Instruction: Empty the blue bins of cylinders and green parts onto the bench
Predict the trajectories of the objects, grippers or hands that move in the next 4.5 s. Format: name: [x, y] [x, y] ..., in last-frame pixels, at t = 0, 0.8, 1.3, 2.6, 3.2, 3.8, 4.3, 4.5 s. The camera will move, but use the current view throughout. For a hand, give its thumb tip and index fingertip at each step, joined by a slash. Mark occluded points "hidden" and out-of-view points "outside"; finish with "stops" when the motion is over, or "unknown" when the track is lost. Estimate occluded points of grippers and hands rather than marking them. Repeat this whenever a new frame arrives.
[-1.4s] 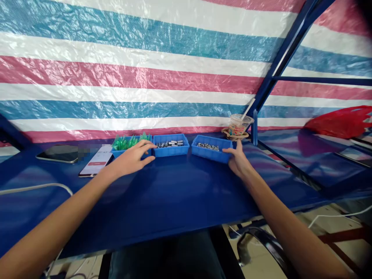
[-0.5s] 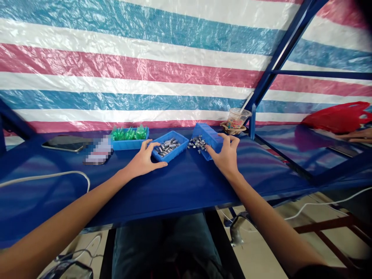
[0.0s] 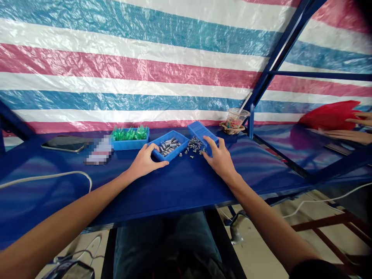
blue plastic bin: [203, 134] [209, 137] [209, 136] [213, 137] [207, 126] [203, 130] [206, 134] [205, 133]
blue plastic bin: [170, 146] [168, 142] [166, 139] [164, 133] [170, 126] [171, 131] [172, 136] [169, 133]
bunch of metal cylinders: [169, 146] [166, 140] [170, 141] [177, 158] stops
left hand: [168, 162]/[159, 152] [166, 160]/[167, 153] [164, 159]/[171, 159] [165, 148]/[170, 145] [157, 114]/[159, 113] [175, 136]/[179, 133] [175, 140]/[178, 137] [173, 137]/[175, 134]
right hand: [204, 152]/[204, 137] [209, 148]/[217, 134] [210, 148]/[217, 134] [224, 138]/[226, 129] [217, 121]/[224, 118] [192, 135]/[194, 134] [192, 140]/[194, 139] [193, 138]/[196, 138]

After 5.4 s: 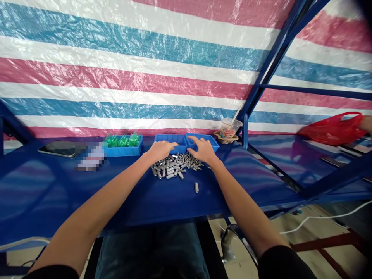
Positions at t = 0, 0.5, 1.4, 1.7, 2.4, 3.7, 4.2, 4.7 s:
blue plastic bin: [202, 143] [200, 139] [195, 145] [196, 141] stops
blue plastic bin: [170, 143] [171, 139] [162, 146] [164, 142] stops
blue plastic bin: [123, 146] [123, 146] [123, 146] [123, 146] [123, 146] [128, 155] [146, 151] [143, 150]
bunch of green bagged parts: [123, 140] [123, 140] [123, 140] [123, 140] [123, 140] [132, 145] [154, 163] [151, 164]
left hand: [174, 148]/[178, 145] [173, 141]/[177, 138] [166, 151]/[170, 148] [167, 147]/[172, 144] [155, 142]/[156, 132] [129, 165]/[126, 147] [142, 165]/[140, 134] [143, 157]/[145, 138]
right hand: [189, 148]/[189, 137] [191, 141]/[186, 134] [185, 151]/[179, 144] [186, 146]/[182, 139] [185, 148]/[184, 138] [118, 160]/[127, 131] [159, 134]/[153, 136] [162, 141]/[161, 140]

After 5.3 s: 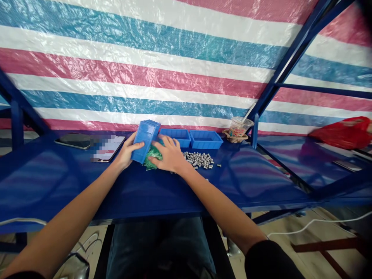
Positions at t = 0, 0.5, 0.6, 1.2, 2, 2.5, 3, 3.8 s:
blue plastic bin: [145, 141] [134, 137] [134, 137] [154, 148] [140, 139] [133, 129] [142, 138] [146, 135]
bunch of green bagged parts: [155, 157] [150, 161] [150, 160] [154, 165] [153, 158] [153, 161] [153, 162] [154, 168]
left hand: [145, 144]/[145, 131] [134, 137]/[130, 125] [135, 138]/[134, 127] [153, 152]/[156, 134] [137, 137]/[140, 130] [129, 125]/[127, 119] [143, 138]/[126, 128] [156, 141]/[156, 139]
right hand: [150, 159]/[152, 143] [145, 168]/[149, 158] [145, 169]/[147, 154] [144, 167]/[143, 151] [143, 166]/[148, 147] [143, 165]/[148, 156] [145, 166]/[149, 157] [186, 140]/[187, 133]

